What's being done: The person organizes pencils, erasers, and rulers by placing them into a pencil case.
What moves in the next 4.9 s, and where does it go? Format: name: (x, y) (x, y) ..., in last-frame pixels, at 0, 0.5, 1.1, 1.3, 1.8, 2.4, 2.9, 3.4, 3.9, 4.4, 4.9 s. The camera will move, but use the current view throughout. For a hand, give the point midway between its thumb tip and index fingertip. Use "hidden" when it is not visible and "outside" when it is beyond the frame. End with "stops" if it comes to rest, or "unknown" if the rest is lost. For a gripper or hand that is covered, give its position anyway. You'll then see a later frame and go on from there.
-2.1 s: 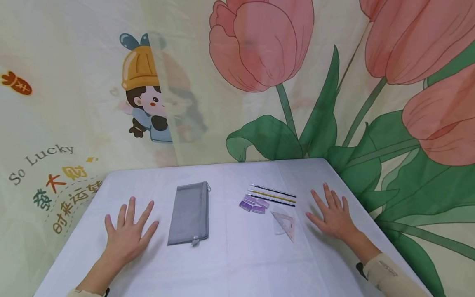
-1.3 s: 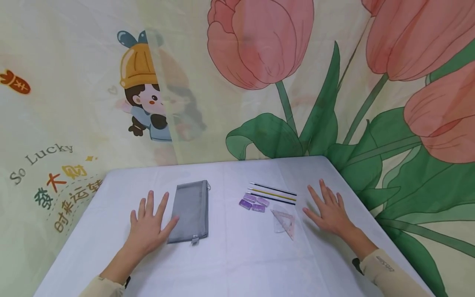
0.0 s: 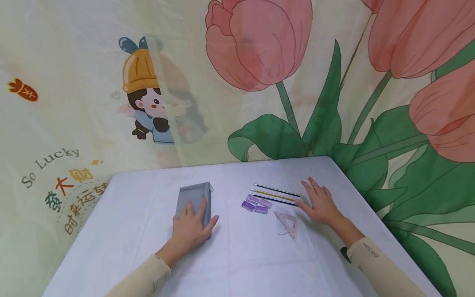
dark green pencil: (278, 191) (278, 191) (278, 191) (278, 191) (278, 191) (276, 189) (279, 187) (281, 185) (284, 183) (292, 183) (295, 181)
left hand: (209, 209) (205, 212) (200, 212) stops

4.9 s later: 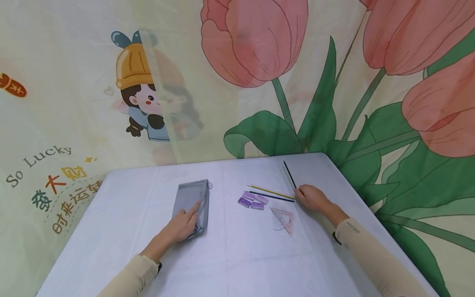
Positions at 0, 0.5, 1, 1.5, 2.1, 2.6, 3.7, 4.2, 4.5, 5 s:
dark green pencil: (291, 177) (287, 177) (277, 177) (266, 180) (250, 188) (234, 195) (207, 203) (197, 200) (192, 203) (186, 201)
right hand: (299, 196) (294, 198) (286, 201) (274, 205) (259, 212) (246, 217) (216, 223) (204, 220) (197, 221) (192, 221)

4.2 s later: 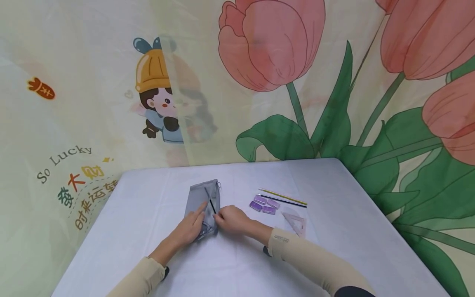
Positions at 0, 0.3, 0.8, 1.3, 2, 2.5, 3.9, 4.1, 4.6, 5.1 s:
dark green pencil: (210, 201) (204, 204) stops
right hand: (217, 222) (210, 222) (204, 222) (205, 221) (215, 210) (226, 211) (274, 198) (280, 197) (290, 192) (294, 192)

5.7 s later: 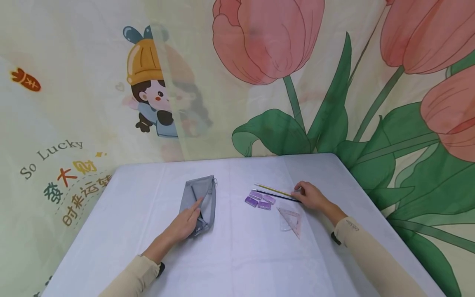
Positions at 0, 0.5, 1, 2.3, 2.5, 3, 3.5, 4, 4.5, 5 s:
yellow pencil: (278, 191) (278, 191) (278, 192) (290, 180) (288, 181) (275, 181) (255, 183) (236, 195) (219, 202) (211, 200)
right hand: (293, 193) (293, 197) (294, 199) (300, 195) (298, 195) (282, 196) (263, 201) (247, 213) (229, 218) (217, 214)

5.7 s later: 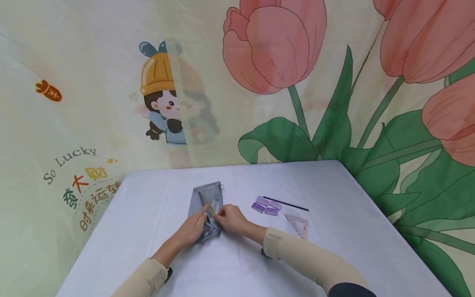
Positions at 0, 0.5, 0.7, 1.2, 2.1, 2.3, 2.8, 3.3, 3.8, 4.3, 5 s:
right hand: (214, 220) (208, 223) (207, 222) (219, 214) (228, 222) unknown

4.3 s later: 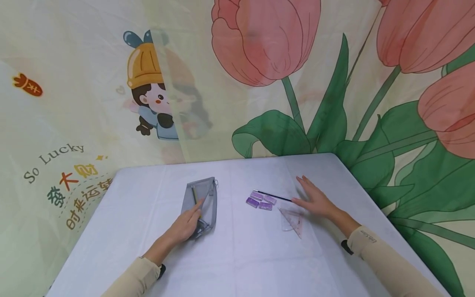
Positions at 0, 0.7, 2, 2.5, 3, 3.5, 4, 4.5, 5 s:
dark blue pencil: (278, 197) (278, 197) (279, 190) (277, 183) (249, 191) (221, 202) (207, 203) (200, 202) (191, 205)
right hand: (294, 189) (294, 196) (293, 201) (295, 196) (270, 203) (244, 212) (227, 212) (213, 212) (201, 219)

